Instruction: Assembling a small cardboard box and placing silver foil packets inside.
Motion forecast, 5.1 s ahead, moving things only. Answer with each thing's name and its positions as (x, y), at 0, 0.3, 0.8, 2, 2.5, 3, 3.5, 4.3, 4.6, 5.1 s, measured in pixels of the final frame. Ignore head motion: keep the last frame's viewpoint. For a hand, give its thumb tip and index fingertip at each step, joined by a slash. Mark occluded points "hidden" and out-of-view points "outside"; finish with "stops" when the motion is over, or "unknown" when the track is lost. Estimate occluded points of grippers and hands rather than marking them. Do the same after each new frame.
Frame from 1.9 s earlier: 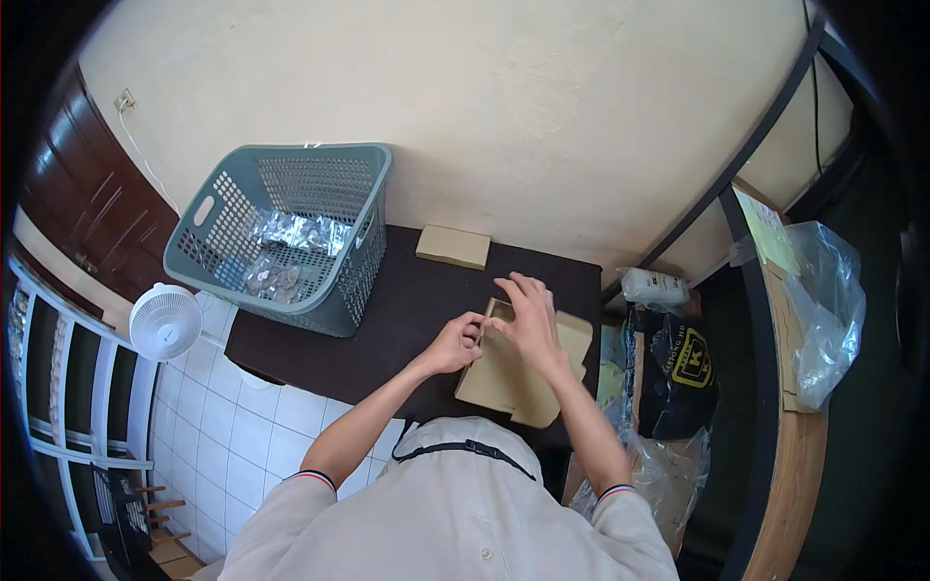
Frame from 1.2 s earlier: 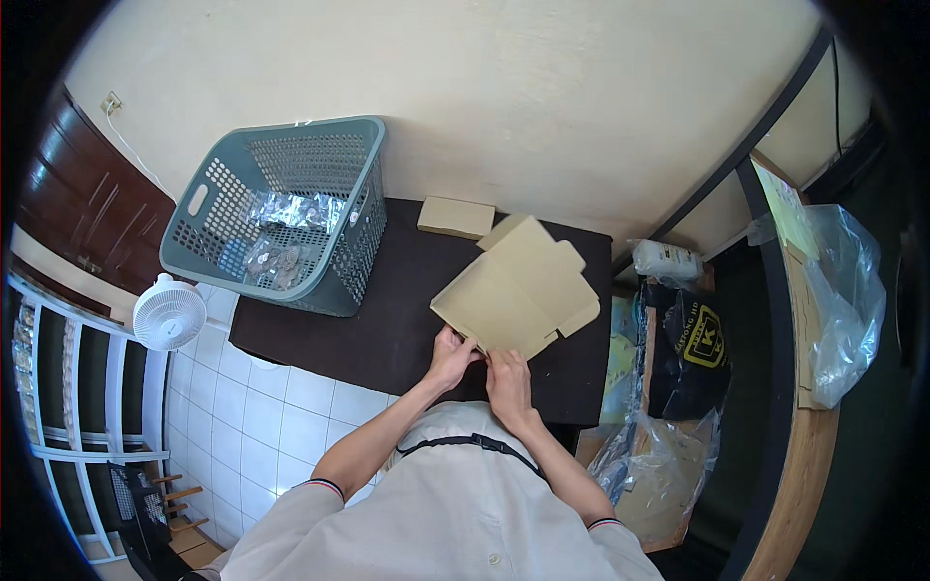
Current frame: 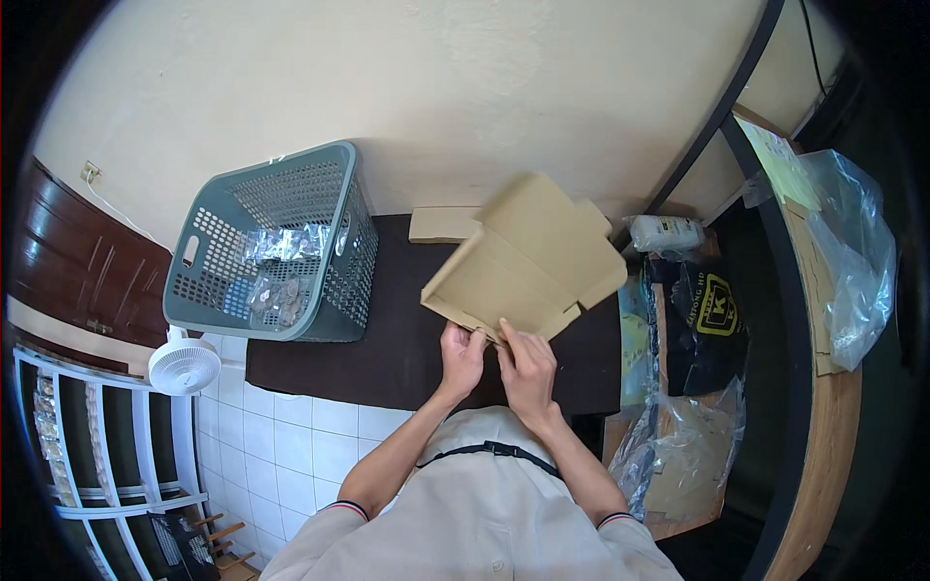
small brown cardboard box: (520, 267) (502, 240) (552, 305) (518, 268) (513, 280) (493, 325) (498, 341) (495, 363) (495, 362) (495, 345)
left hand: (481, 327)/(476, 307) (473, 325)/(469, 300) (494, 353)/(496, 333) (490, 339)/(472, 315) (475, 339)/(435, 315) (459, 360)/(442, 352) (463, 334)/(437, 315) (462, 350)/(445, 337) (467, 350)/(449, 334) (456, 359)/(451, 348)
right hand: (500, 352)/(500, 330) (524, 342)/(551, 307) (516, 345)/(517, 337) (518, 351)/(526, 335) (514, 357)/(519, 345) (511, 367)/(513, 365) (531, 338)/(553, 324) (522, 341)/(542, 328) (525, 341)/(540, 324) (536, 353)/(540, 343)

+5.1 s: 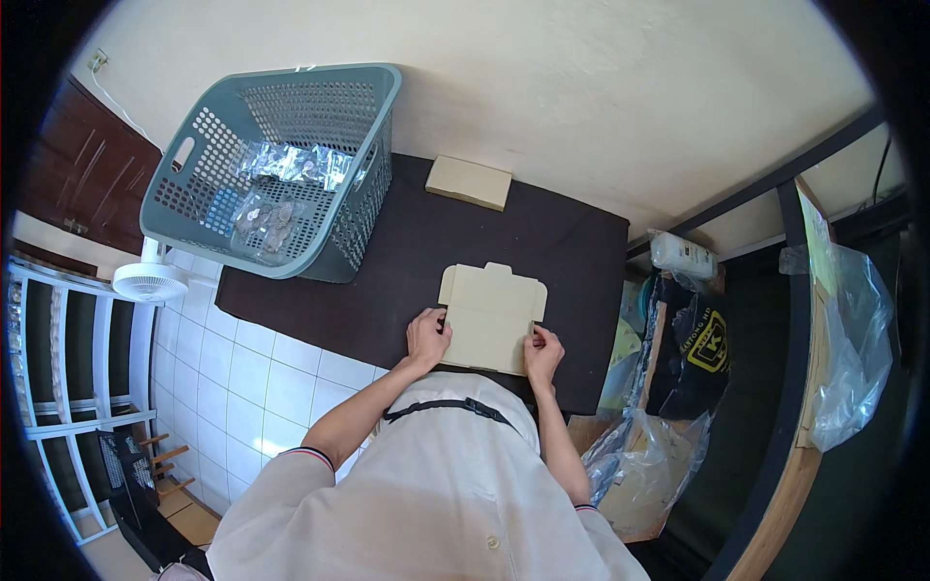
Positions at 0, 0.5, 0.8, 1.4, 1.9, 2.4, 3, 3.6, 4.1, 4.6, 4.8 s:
small brown cardboard box: (490, 318) (489, 318) (488, 320) (499, 314) (494, 302) (494, 302) (494, 302) (494, 302) (490, 292) stops
silver foil packet: hidden hidden hidden hidden hidden (350, 172) (357, 160) (479, 315) (491, 316) (475, 322) (468, 324)
left hand: (447, 324)/(445, 312) (449, 325)/(452, 319) (455, 332)/(453, 330) (460, 327)/(459, 314) (390, 280)/(390, 262) (328, 180)/(322, 177) (353, 161)/(347, 164) (477, 278)/(475, 277) (438, 314)/(432, 308) (438, 338)/(432, 330) (415, 358)/(416, 340)
right hand: (528, 337)/(535, 327) (531, 337)/(530, 329) (529, 337)/(526, 328) (532, 336)/(529, 328) (547, 366)/(554, 361) (529, 361)/(535, 359) (538, 356)/(542, 352) (494, 313)/(509, 261) (513, 309)/(506, 308) (490, 327)/(501, 316) (492, 322)/(506, 306)

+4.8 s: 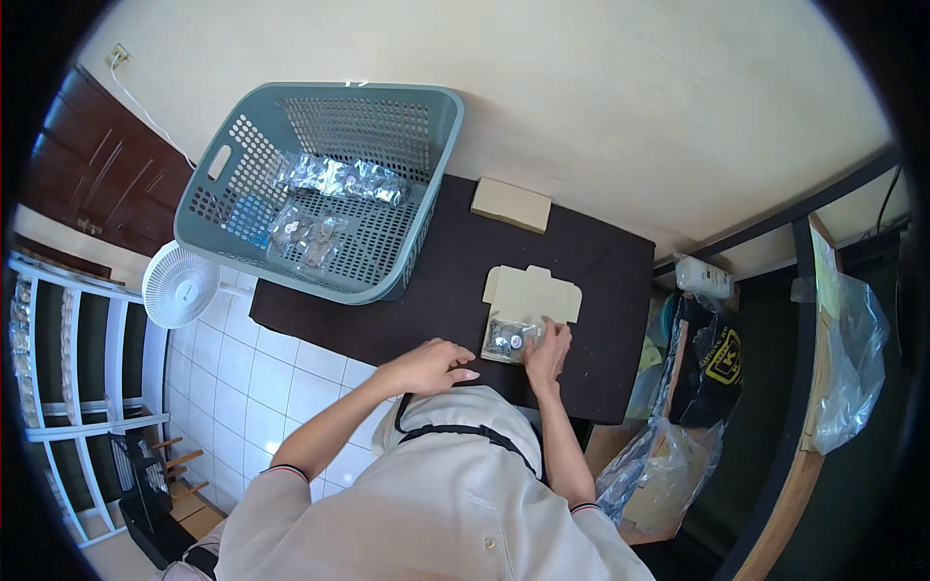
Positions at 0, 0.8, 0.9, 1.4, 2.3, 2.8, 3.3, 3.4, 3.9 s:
silver foil packet: hidden (387, 186) (387, 188) (400, 178) (539, 359) (540, 347) (538, 341) (537, 358) (537, 358)
left hand: (473, 375)/(471, 357) (375, 174)/(367, 170) (373, 183)/(363, 176) (398, 183)/(384, 178) (511, 353)/(505, 334) (508, 334)/(507, 332) (512, 343)/(502, 334) (506, 331)/(490, 318) (486, 325)/(485, 267)
right hand: (533, 338)/(546, 324) (503, 360)/(509, 336) (506, 355)/(514, 333) (534, 348)/(540, 340) (558, 357)/(554, 352) (547, 350)/(565, 338) (540, 351)/(544, 340) (555, 339)/(560, 331) (554, 339)/(580, 289)

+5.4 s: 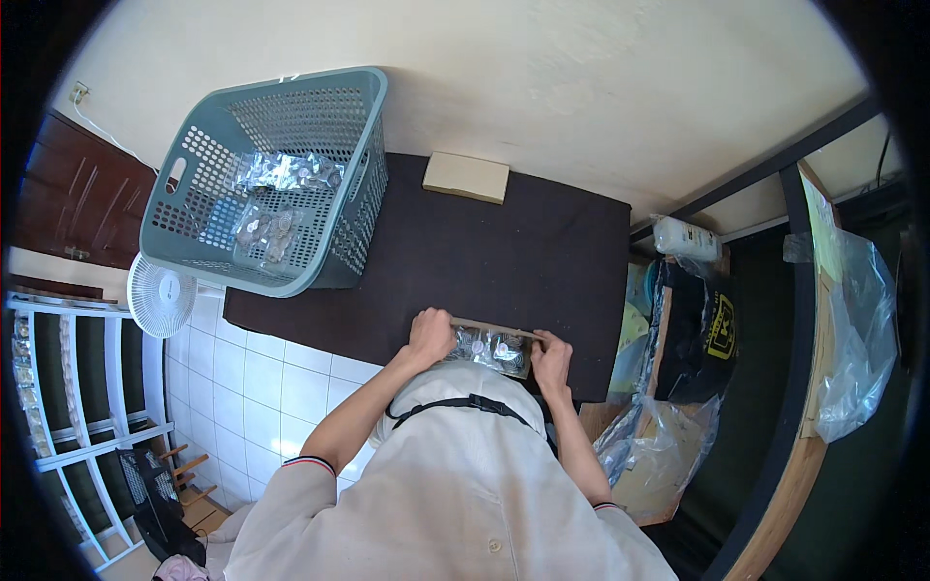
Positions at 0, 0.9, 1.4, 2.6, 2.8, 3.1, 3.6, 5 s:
small brown cardboard box: (488, 344) (492, 343) (491, 344) (490, 349) (492, 347) (486, 341) (480, 341) (486, 323)
left hand: (446, 332)/(446, 323) (457, 323)/(453, 320) (454, 332)/(455, 318) (465, 366)/(456, 316) (467, 362)/(458, 313) (468, 360)/(469, 304) (461, 357)/(476, 310) (464, 334)/(436, 299)
right hand: (539, 341)/(537, 327) (535, 337)/(539, 331) (533, 339)/(537, 333) (506, 367)/(540, 342) (511, 360)/(535, 339) (492, 357)/(507, 322) (487, 377)/(485, 321) (494, 358)/(496, 329)

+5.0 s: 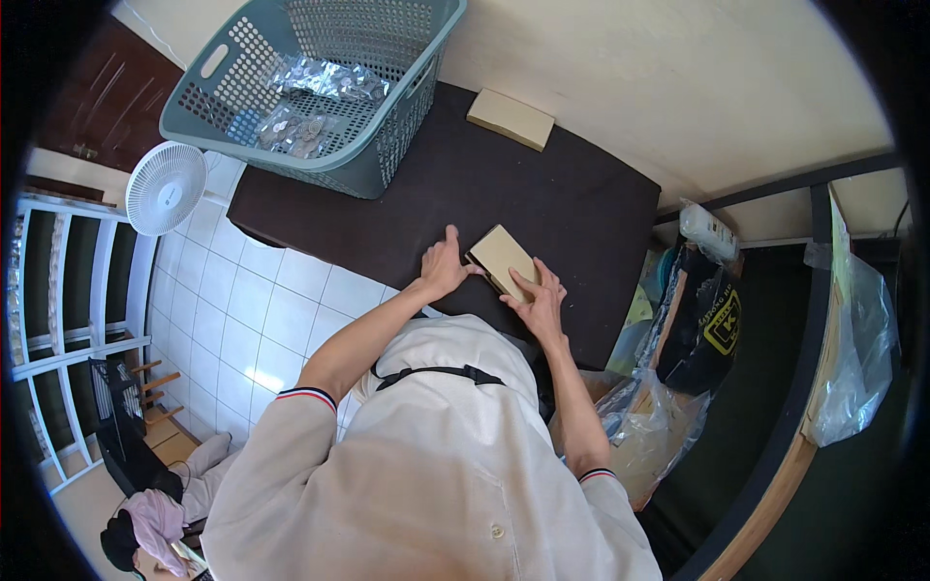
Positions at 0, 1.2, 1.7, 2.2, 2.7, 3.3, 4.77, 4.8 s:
small brown cardboard box: (504, 263) (519, 267) (521, 270) (520, 268) stops
left hand: (477, 272)/(457, 230) (501, 283)/(488, 262) (498, 278)/(490, 263) (497, 273)/(489, 260) (501, 275)/(485, 262) (505, 280)/(496, 277) stops

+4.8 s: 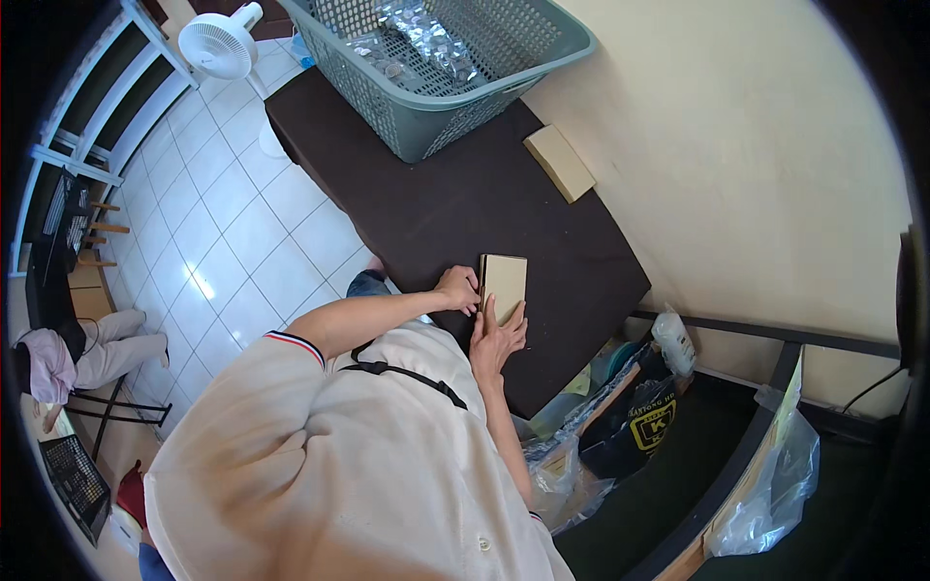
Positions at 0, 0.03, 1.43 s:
small brown cardboard box: (503, 289) (502, 288) (493, 307)
left hand: (477, 297)/(475, 291) (477, 297)/(474, 291) (483, 286)/(467, 264)
right hand: (481, 316)/(492, 294) (481, 316)/(491, 294) (499, 337)/(517, 342)

